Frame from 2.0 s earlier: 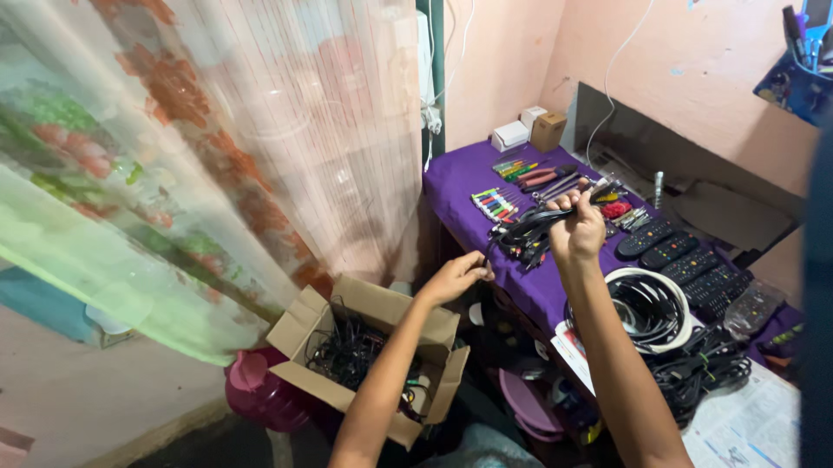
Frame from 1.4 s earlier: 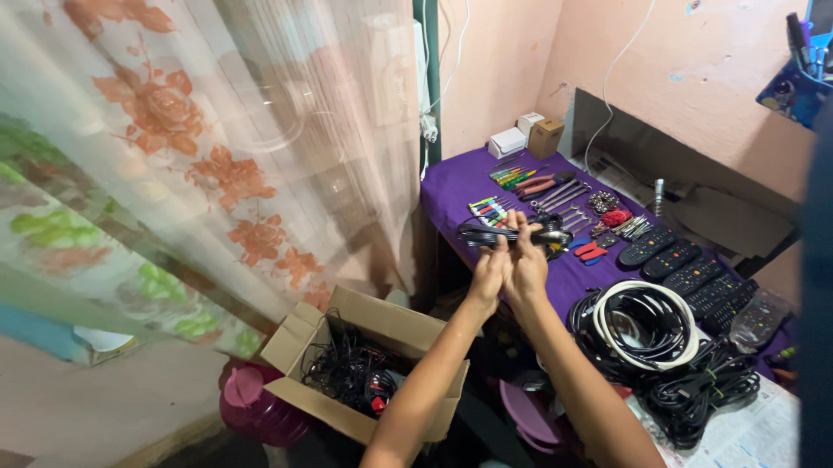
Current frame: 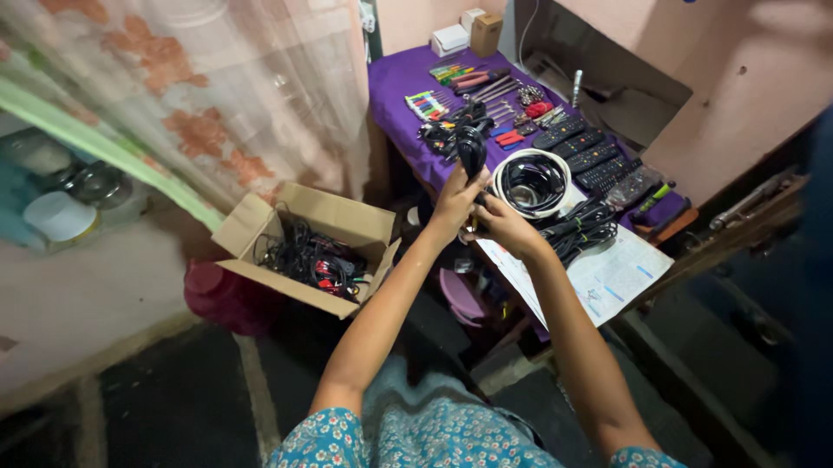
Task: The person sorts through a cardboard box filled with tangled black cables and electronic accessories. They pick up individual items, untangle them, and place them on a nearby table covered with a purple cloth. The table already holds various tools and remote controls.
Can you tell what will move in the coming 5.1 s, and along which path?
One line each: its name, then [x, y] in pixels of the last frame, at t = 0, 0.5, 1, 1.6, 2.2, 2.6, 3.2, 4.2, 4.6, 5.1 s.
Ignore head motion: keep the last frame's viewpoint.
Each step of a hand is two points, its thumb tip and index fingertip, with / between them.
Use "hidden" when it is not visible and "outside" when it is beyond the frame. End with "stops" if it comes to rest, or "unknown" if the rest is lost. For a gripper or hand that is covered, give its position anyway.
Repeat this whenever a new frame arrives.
black cable bundle: [471, 157] [349, 189] [251, 242] [289, 261] [312, 290] [312, 288] [292, 275] [304, 279] [286, 272] [285, 270]
red and blue accessory packet: [324, 274] [324, 274] hidden hidden hidden [336, 303] hidden [346, 303] [339, 297] [337, 290]
looped black cable: hidden hidden hidden hidden [324, 297] [328, 290] [315, 266] [316, 267] [316, 267] [316, 284]
left hand: [485, 172]/[484, 163] [356, 205]/[373, 205] [262, 249]/[275, 243] [296, 267]/[301, 264] [319, 292]/[320, 298] [316, 291]/[318, 294] [298, 278]/[302, 274] [301, 285]/[304, 279] [288, 277]/[291, 271] [286, 275]/[288, 272]
right hand: [472, 205]/[462, 205] [360, 232]/[360, 211] [321, 266]/[329, 260] [337, 291]/[339, 289] [329, 326]/[335, 318] [355, 306]/[356, 296] [321, 293]/[322, 287] [316, 316]/[315, 312] [332, 309]/[335, 312] [297, 279]/[299, 267]

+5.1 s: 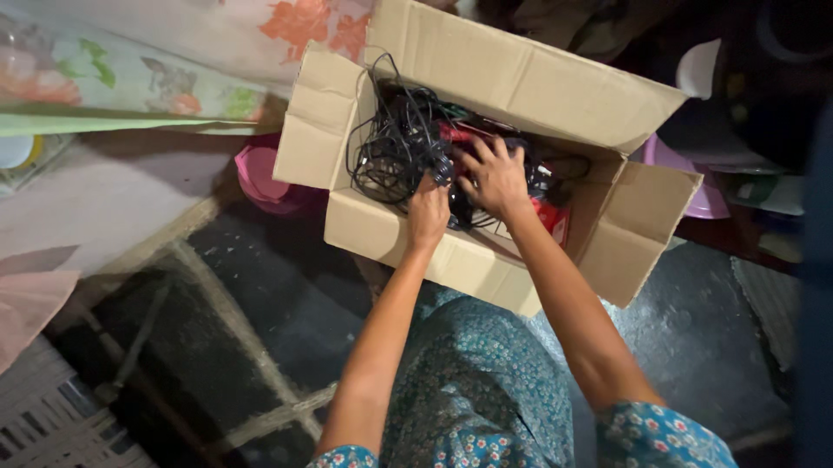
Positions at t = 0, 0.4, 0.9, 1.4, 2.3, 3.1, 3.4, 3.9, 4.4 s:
black cable bundle: [439, 168] [439, 161] [442, 163] [446, 165] [453, 162] [453, 158] [453, 159] [496, 153] [667, 184]
red and blue accessory packet: [547, 218] [547, 218] [474, 152] [475, 155] [474, 201] [502, 187] stops
red rubber band: hidden hidden hidden hidden hidden hidden [494, 146] [538, 188] [723, 287]
looped black cable: [488, 182] [507, 213] [489, 212] [518, 184] [527, 185] [527, 185] hidden hidden hidden
left hand: [444, 182]/[445, 171] [446, 179]/[435, 167] [447, 184]/[435, 172] [448, 181]/[438, 168] [451, 179]/[440, 164] [451, 179]/[440, 163] [449, 176]/[439, 162] [499, 180]/[491, 174] [667, 224]/[674, 209]
right hand: [461, 182]/[459, 151] [513, 233]/[517, 211] [484, 181]/[493, 141] [499, 217]/[489, 198] [479, 192]/[476, 166] [483, 150]/[493, 148] [493, 145]/[495, 146] [544, 190]/[543, 189] [734, 284]/[723, 278]

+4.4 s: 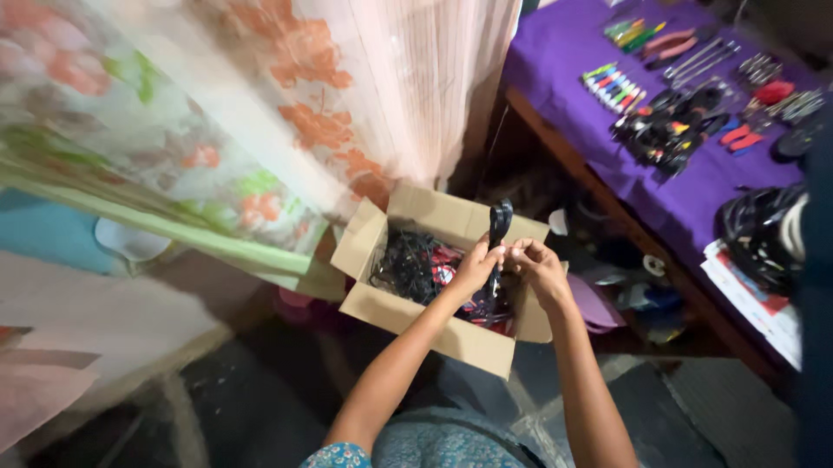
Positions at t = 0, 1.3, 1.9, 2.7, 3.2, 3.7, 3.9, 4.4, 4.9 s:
black cable bundle: [498, 234] [576, 185] [682, 196] [767, 149] [708, 162] [696, 166] [667, 184] [686, 191] [686, 191]
red rubber band: [513, 251] [629, 211] hidden hidden hidden hidden hidden hidden hidden
left hand: [503, 248]/[505, 244] [595, 210]/[597, 212] [695, 196]/[715, 184] [797, 176]/[803, 143] [736, 192]/[736, 170] [724, 191]/[734, 177] [696, 191]/[703, 177] [450, 245]/[441, 229] [403, 311]/[403, 293]
right hand: [514, 248]/[513, 249] [675, 211]/[604, 244] [774, 198]/[707, 193] [803, 139]/[804, 148] [717, 177]/[716, 172] [703, 178]/[711, 157] [681, 166]/[719, 124] [508, 256]/[510, 222] [463, 321]/[458, 299]

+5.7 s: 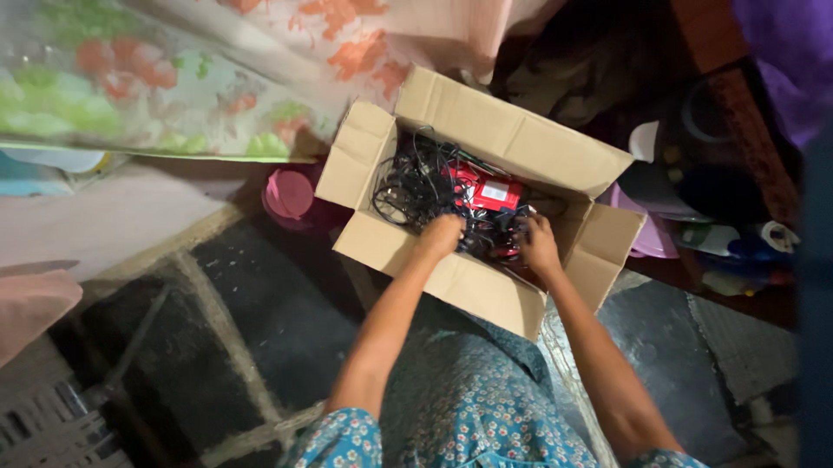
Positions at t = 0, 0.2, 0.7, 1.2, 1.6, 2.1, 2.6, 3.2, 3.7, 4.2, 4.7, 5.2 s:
flat black cable with colored plugs: [471, 235] [478, 216] [535, 94] [717, 20] [700, 206] outside outside outside outside outside outside outside
left hand: [456, 231]/[462, 230] [468, 209]/[467, 201] [524, 96]/[528, 89] [535, 117]/[531, 113] [686, 165]/[720, 54] [725, 124]/[686, 133] outside outside outside outside outside outside
right hand: [516, 236]/[520, 217] [519, 225]/[519, 204] [530, 216]/[526, 212] [712, 191]/[691, 197] [785, 244]/[743, 238] outside outside outside outside outside outside outside

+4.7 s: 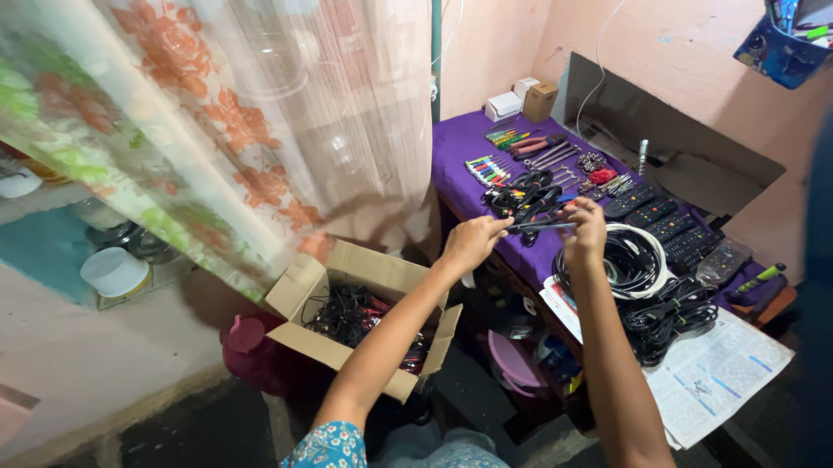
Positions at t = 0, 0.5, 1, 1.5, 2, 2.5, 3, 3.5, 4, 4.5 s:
flat black cable with colored plugs: [539, 225] [501, 229] [526, 215] [520, 213] [519, 211] [519, 216] [503, 210] [512, 218] [497, 222] [487, 205]
left hand: [505, 234]/[511, 223] [491, 228]/[487, 208] [510, 233]/[501, 234] [490, 219]/[493, 204] [486, 217]/[490, 202] [480, 210]/[483, 200] [500, 202]/[498, 193] [499, 238]/[487, 232] [470, 214]/[470, 216] [496, 192]/[486, 180]
right hand: [575, 214]/[578, 198] [506, 240]/[503, 234] [556, 190]/[543, 188] [569, 199]/[558, 196] [570, 196]/[561, 197] [553, 213]/[571, 201] [502, 206]/[489, 204] [553, 191]/[542, 195] [538, 206]/[543, 200] [469, 212]/[480, 199]

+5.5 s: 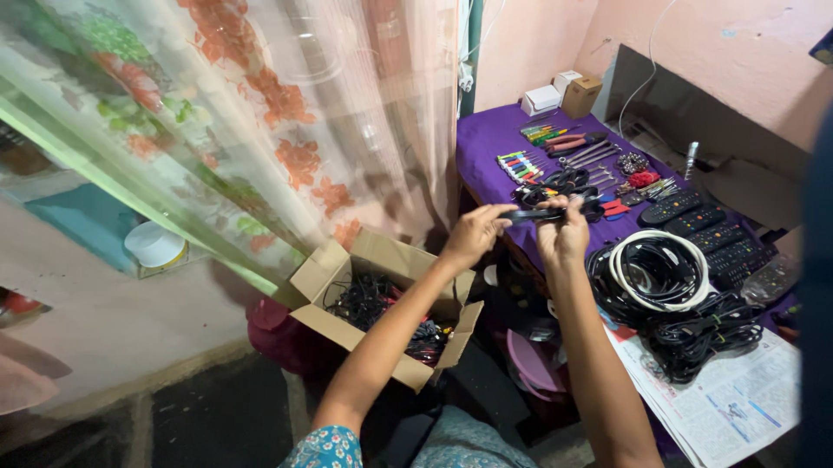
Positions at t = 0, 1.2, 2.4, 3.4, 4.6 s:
flat black cable with colored plugs: [543, 213] [518, 215] [485, 195] [493, 205] [508, 212]
left hand: [507, 218]/[516, 206] [505, 237]/[497, 221] [471, 199]/[471, 174] [470, 211]/[466, 182] [525, 184]/[522, 176]
right hand: [582, 197]/[570, 199] [562, 190]/[553, 192] [507, 179]/[493, 183] [559, 193]/[540, 194] [507, 210]/[510, 192]

